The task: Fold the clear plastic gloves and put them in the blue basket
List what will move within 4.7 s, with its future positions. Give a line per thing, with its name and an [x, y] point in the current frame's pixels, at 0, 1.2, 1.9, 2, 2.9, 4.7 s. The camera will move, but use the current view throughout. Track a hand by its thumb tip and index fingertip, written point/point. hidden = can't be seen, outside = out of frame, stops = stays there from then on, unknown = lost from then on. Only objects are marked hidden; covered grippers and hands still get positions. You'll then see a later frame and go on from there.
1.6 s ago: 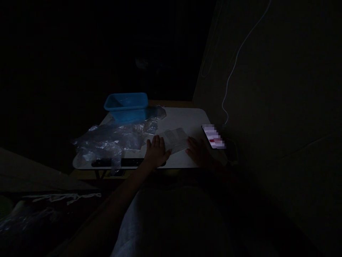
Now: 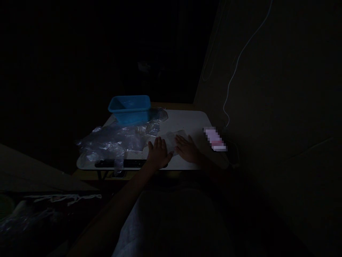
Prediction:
left hand: [172, 151]/[164, 140] [173, 151]/[164, 140] [173, 151]/[168, 138] [176, 157]/[174, 142] [167, 141]/[166, 141] [170, 139]/[168, 139]
right hand: [175, 148]/[174, 140] [184, 149]/[180, 142] [184, 149]/[184, 150] [185, 148]/[184, 149] [184, 139]/[186, 142] unknown

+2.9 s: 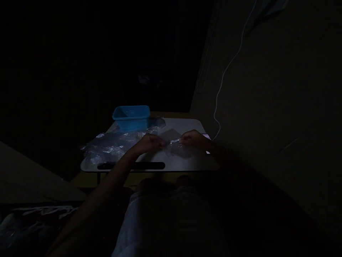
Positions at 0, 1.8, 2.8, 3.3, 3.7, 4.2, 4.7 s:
clear plastic glove: [172, 143] [175, 146] [175, 147] [175, 151] stops

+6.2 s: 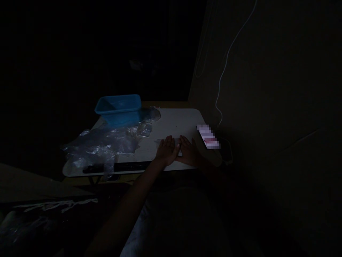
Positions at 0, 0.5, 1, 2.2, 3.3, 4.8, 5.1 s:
clear plastic glove: [176, 146] [172, 145] [171, 146] [171, 146] [172, 146] [170, 141] [170, 140]
left hand: [179, 146]/[174, 140] [165, 147]/[161, 138] unknown

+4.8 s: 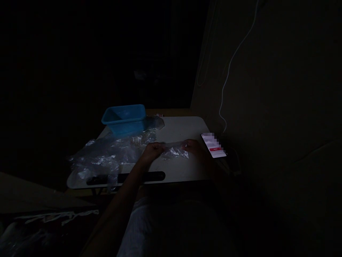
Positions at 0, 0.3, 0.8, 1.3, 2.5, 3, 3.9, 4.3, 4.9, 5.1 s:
clear plastic glove: [175, 150] [175, 149] [167, 152] [166, 148] [170, 150] [170, 152] [173, 151] [166, 152] stops
left hand: [166, 148]/[164, 149] [159, 139]/[165, 147] [166, 147]/[165, 150] [161, 143]/[161, 147] [162, 147]/[163, 147] [162, 147]/[162, 149] [166, 157]/[168, 148] stops
right hand: [182, 148]/[183, 147] [183, 144]/[181, 140] [171, 140]/[169, 139] [167, 148]/[170, 149] [173, 145]/[174, 146] [175, 145]/[173, 146] [180, 147]/[176, 139] [165, 159]/[165, 149] [165, 160]/[166, 150] [168, 159]/[168, 149]

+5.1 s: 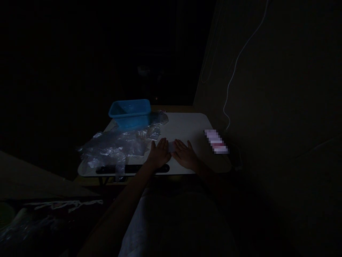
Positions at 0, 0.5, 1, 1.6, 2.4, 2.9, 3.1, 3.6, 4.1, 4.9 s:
left hand: [169, 153]/[168, 142] [169, 153]/[168, 142] [170, 153]/[168, 142] [173, 149]/[171, 140] [181, 151]/[177, 143] [179, 151]/[175, 143] [175, 151]/[171, 144] [172, 151]/[169, 144] [170, 153]/[170, 144] [165, 146]/[163, 149]
right hand: [172, 153]/[172, 144] [171, 153]/[173, 144] [170, 157]/[175, 143] [171, 159]/[175, 143] [174, 159]/[175, 143] [174, 159]/[175, 143] [172, 159]/[176, 143] [174, 156]/[176, 142] [179, 145]/[175, 140] [175, 141]/[177, 142]

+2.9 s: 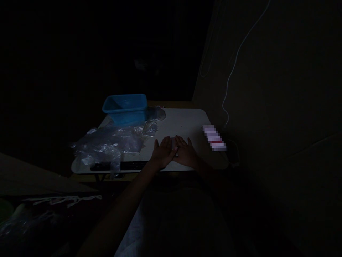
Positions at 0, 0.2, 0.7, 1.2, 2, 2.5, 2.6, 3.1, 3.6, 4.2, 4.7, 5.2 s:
clear plastic glove: [174, 143] [172, 144] [172, 144] [173, 142] [168, 140] [151, 121] [147, 115] [135, 99] [125, 105] [128, 115] stops
left hand: [176, 148]/[172, 140] [172, 148]/[168, 140] [169, 148]/[166, 140] [167, 149]/[167, 140] [162, 143]/[160, 146] [143, 125]/[144, 126] [136, 119]/[137, 120] [108, 104]/[105, 100] [113, 115]/[110, 108] stops
right hand: [171, 155]/[173, 140] [169, 155]/[173, 140] [171, 153]/[173, 138] [177, 141]/[173, 136] [172, 138]/[174, 138] [158, 122]/[163, 124] [154, 117]/[159, 119] [143, 100]/[147, 102] [132, 107]/[132, 104] [132, 113]/[133, 115] stops

